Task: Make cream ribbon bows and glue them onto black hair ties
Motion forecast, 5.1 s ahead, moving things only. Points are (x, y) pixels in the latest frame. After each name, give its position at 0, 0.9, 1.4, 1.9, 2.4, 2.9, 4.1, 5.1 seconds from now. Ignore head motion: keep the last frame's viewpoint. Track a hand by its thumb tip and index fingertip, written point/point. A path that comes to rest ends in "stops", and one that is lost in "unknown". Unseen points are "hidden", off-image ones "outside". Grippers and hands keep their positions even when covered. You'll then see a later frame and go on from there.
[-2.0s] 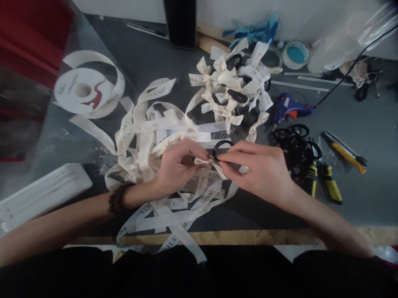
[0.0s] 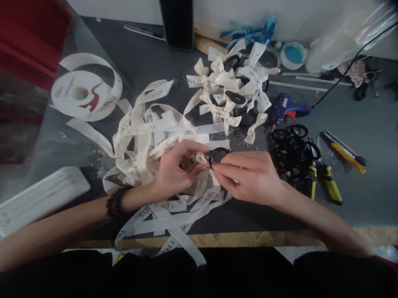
cream ribbon bow: (206, 164) (205, 163) (207, 163) (211, 164) (212, 164) (212, 161) (210, 158) (210, 154)
black hair tie: (219, 157) (218, 158) (219, 156) (217, 154) (217, 153) (216, 154) (214, 151) (213, 147)
left hand: (212, 168)/(206, 151) (209, 166)/(207, 153) (211, 167)/(208, 153) (212, 166)/(206, 149) (211, 165)/(206, 148) (211, 162)/(207, 148) (208, 159)/(205, 144) (206, 155)/(203, 142)
right hand: (220, 167)/(217, 175) (218, 167)/(219, 174) (218, 167)/(218, 173) (230, 152)/(215, 151) unknown

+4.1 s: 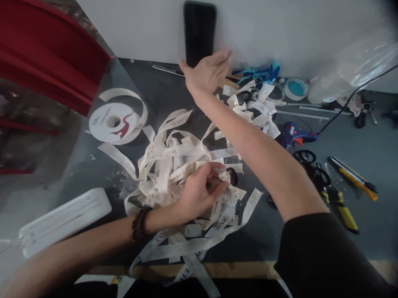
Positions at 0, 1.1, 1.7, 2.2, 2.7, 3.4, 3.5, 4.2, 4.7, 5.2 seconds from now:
cream ribbon bow: (228, 183) (228, 179) (228, 180) (227, 180) (227, 180) (221, 171) (218, 168) stops
black hair tie: (231, 176) (232, 173) (232, 174) (232, 175) (231, 174) (225, 165) (224, 164) (229, 166) stops
left hand: (226, 183)/(223, 169) (225, 180)/(222, 167) (225, 181)/(223, 166) (226, 181)/(223, 167) (225, 181)/(223, 167) (222, 175)/(216, 161) (221, 175)/(215, 160) (222, 176)/(216, 162) stops
right hand: (183, 61)/(213, 42) (234, 145)/(227, 151) unknown

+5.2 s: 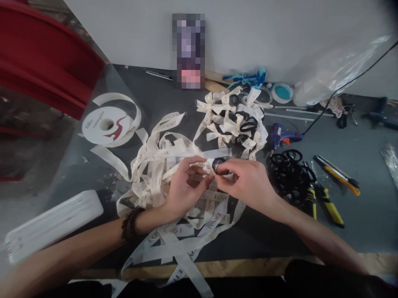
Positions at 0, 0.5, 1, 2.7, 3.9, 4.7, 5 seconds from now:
left hand: (212, 178)/(204, 162) (211, 174)/(203, 163) (212, 172)/(203, 161) (213, 180)/(213, 171) stops
right hand: (219, 175)/(219, 178) (222, 169)/(222, 171) (220, 168)/(220, 171) (199, 77)/(193, 53) (203, 76)/(198, 46) stops

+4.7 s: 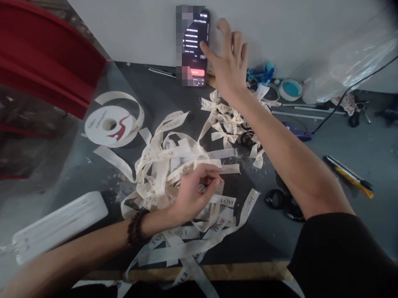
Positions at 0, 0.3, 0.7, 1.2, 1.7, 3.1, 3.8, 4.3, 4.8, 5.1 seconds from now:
cream printed ribbon strip: hidden hidden hidden hidden hidden (228, 162) (222, 180) (211, 178) (209, 174) (213, 174)
left hand: (218, 181)/(219, 172) (219, 181)/(220, 173) (219, 181)/(221, 177) (219, 184)/(222, 182) (207, 166)/(211, 164) (207, 168)/(194, 193) (215, 188)/(206, 200) (182, 187)/(189, 199) (175, 176)/(176, 191) (161, 175)/(171, 196)
right hand: (210, 72)/(203, 41) (209, 73)/(202, 40) (210, 68)/(206, 62) (205, 59)/(208, 58) (236, 154)/(231, 164) (249, 156)/(243, 164) (221, 182)/(210, 177) (224, 187)/(227, 192) (232, 174)/(236, 186) (243, 170)/(249, 180)

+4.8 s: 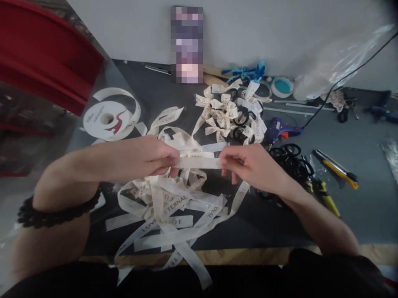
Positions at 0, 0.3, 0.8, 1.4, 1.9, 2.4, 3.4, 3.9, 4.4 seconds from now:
cream printed ribbon strip: (199, 163) (202, 162) (197, 157) (208, 166) (212, 168) (213, 160) (211, 168) (206, 166) (197, 167)
left hand: (167, 165)/(168, 178) (154, 163)/(163, 182) (141, 160)/(142, 177) (210, 160)/(212, 158) (220, 171)/(218, 163) (211, 161)/(208, 169) (206, 167)/(200, 178) (188, 163)/(181, 169) (166, 162)/(157, 174)
right hand: (220, 163)/(224, 174) (230, 159)/(236, 168) (236, 155)/(241, 161) (229, 170)/(214, 173) (230, 173)/(213, 173) (232, 168)/(218, 160) (221, 170)/(223, 176) (224, 170)/(227, 176) (226, 171)/(227, 176)

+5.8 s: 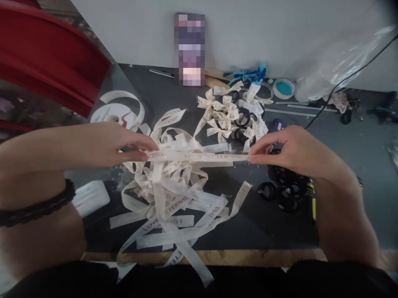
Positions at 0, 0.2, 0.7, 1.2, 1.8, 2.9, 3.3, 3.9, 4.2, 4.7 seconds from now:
cream printed ribbon strip: (198, 156) (211, 170) (224, 180) (231, 166) (228, 172) (218, 182) (208, 179) (216, 165) (220, 169) (223, 170)
left hand: (149, 154)/(156, 149) (199, 166)/(208, 151) (216, 180)/(218, 193) (213, 174)/(213, 186) (216, 179)/(209, 182) (218, 185)/(214, 189) (199, 179)/(201, 186) (198, 166)/(199, 172) (197, 167)/(200, 177) (195, 167)/(189, 180)
right hand: (246, 159)/(251, 160) (230, 174)/(232, 175) (232, 178)/(235, 182) (259, 156)/(260, 156) (266, 162)/(265, 162) (220, 180)/(222, 186) (215, 179)/(219, 186) (229, 170)/(233, 174) (234, 172)/(235, 172) (244, 171)/(244, 173)

